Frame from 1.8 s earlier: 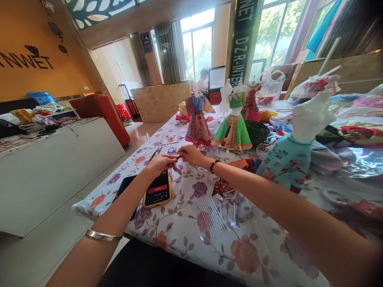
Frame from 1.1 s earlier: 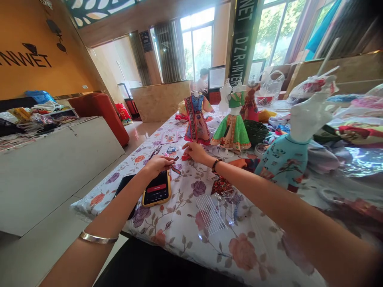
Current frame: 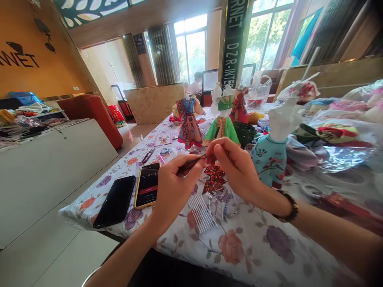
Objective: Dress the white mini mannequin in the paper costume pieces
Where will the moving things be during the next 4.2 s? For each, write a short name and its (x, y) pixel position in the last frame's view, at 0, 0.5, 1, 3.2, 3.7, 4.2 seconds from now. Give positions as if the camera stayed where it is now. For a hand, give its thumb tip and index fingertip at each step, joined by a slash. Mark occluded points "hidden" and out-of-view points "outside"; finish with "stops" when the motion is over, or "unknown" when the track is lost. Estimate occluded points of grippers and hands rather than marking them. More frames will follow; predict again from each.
small dark red craft tool: (189, 166) (205, 177) (204, 180) (178, 169) (183, 172) (183, 172)
left hand: (203, 162)/(207, 160) (214, 166)/(219, 162) (215, 170)/(220, 164) (171, 150)/(168, 149) (177, 162)/(178, 158) (172, 163)/(177, 160)
right hand: (214, 146)/(208, 154) (222, 164)/(213, 161) (220, 169)/(213, 169) unknown

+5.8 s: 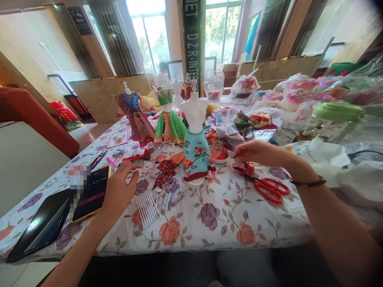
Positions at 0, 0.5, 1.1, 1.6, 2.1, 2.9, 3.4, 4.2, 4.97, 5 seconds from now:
red costume belt with hanging strips: (244, 169) (226, 171) (211, 188) (203, 185) (202, 182) (211, 183) (205, 167) (211, 172) (229, 217) (228, 216)
left hand: (137, 171)/(142, 168) (191, 174)/(202, 181) (211, 181)/(213, 175) (199, 175)/(202, 169) (193, 170)/(199, 165) (198, 179)/(189, 179) (184, 163)/(185, 162) (184, 163)/(189, 163) (200, 199)/(195, 193) (198, 196)/(195, 192)
right hand: (236, 161)/(237, 162) (224, 165)/(228, 168) (216, 159)/(211, 165) (213, 181)/(209, 182) (209, 174)/(214, 178) (225, 171)/(221, 170) (230, 150)/(224, 147) (235, 152)/(232, 152) (252, 183)/(245, 178) (245, 182)/(239, 180)

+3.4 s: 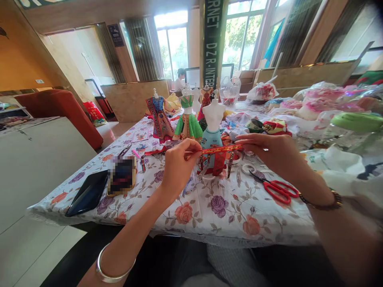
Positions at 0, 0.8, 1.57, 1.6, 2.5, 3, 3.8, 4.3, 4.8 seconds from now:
red costume belt with hanging strips: (219, 159) (226, 163) (240, 199) (238, 200) (225, 195) (228, 201) (223, 202) (212, 197) (212, 197)
left hand: (202, 153)/(203, 153) (202, 153)/(207, 153) (213, 182)/(210, 177) (211, 182)/(209, 178) (204, 178)/(208, 176) (221, 204)/(221, 188) (219, 206)/(211, 188) (197, 193)/(196, 187) (163, 184)/(165, 179)
right hand: (242, 146)/(236, 145) (246, 149)/(243, 149) (259, 173)/(254, 171) (253, 174)/(248, 173) (233, 175)/(229, 175) (231, 196)/(219, 183) (238, 195)/(227, 184) (229, 190)/(219, 180) (180, 183)/(176, 185)

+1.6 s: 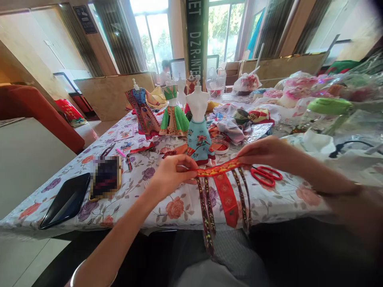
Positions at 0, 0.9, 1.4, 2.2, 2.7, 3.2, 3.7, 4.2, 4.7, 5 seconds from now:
red costume belt with hanging strips: (224, 189) (213, 186) (217, 192) (212, 194) (200, 190) stops
left hand: (199, 175)/(197, 171) (193, 172)/(198, 169) (211, 195)/(211, 179) (210, 197)/(201, 181) (187, 187)/(186, 182) (151, 183)/(153, 177) (155, 183)/(157, 182) (155, 183)/(156, 183) (155, 183)/(155, 186) (155, 182)/(154, 186)
right hand: (239, 162)/(235, 162) (221, 166)/(217, 166) (220, 187)/(208, 175) (227, 185)/(216, 175) (218, 180)/(208, 173) (169, 179)/(165, 182) (157, 179)/(154, 181) (159, 177)/(154, 180) (160, 179)/(159, 184) (159, 179)/(157, 181)

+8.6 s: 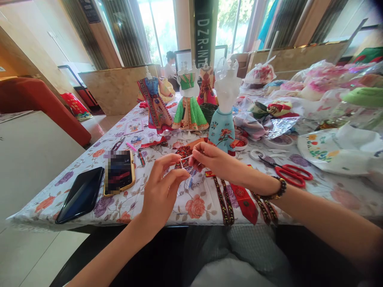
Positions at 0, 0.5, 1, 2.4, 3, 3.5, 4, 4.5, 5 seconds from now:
thin rhinestone strip: (186, 158) (209, 154) (234, 157) (235, 159) (235, 159) (228, 163) stops
left hand: (183, 174)/(189, 176) (180, 168)/(179, 167) (185, 178)/(186, 176) (186, 181)/(184, 176) (185, 181)/(185, 170) (185, 180)/(186, 174) (184, 181)/(186, 172) (184, 182)/(184, 175) (184, 181)/(187, 176)
right hand: (191, 150)/(193, 160) (210, 146)/(212, 154) (239, 149)/(244, 158) (240, 150)/(246, 159) (239, 152)/(243, 159) (236, 154)/(239, 162) stops

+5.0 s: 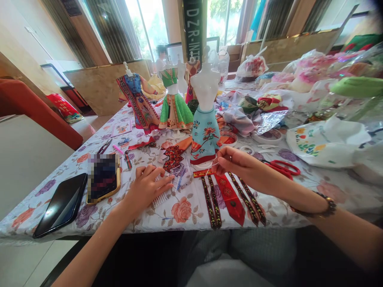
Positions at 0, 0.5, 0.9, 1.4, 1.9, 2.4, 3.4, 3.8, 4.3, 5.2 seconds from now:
thin rhinestone strip: (210, 168) (209, 169) (210, 168) (212, 161) (220, 157) (225, 160) (223, 156) (221, 155) (220, 157) (217, 158)
left hand: (171, 184)/(174, 179) (171, 181)/(173, 170) (178, 173)/(175, 179) (194, 170)/(194, 166) (222, 158)/(221, 158) (219, 158)/(225, 158) (219, 161)/(226, 159) (218, 161)/(225, 159) (218, 163)/(224, 160) (215, 162)/(219, 162)
right hand: (216, 157)/(222, 166) (216, 159)/(222, 167) (217, 157)/(222, 165) (219, 156)/(223, 162) (221, 155)/(223, 157) (227, 153)/(226, 157) (226, 153)/(225, 155) (224, 154)/(225, 157) (222, 153)/(223, 159) (217, 154)/(218, 159)

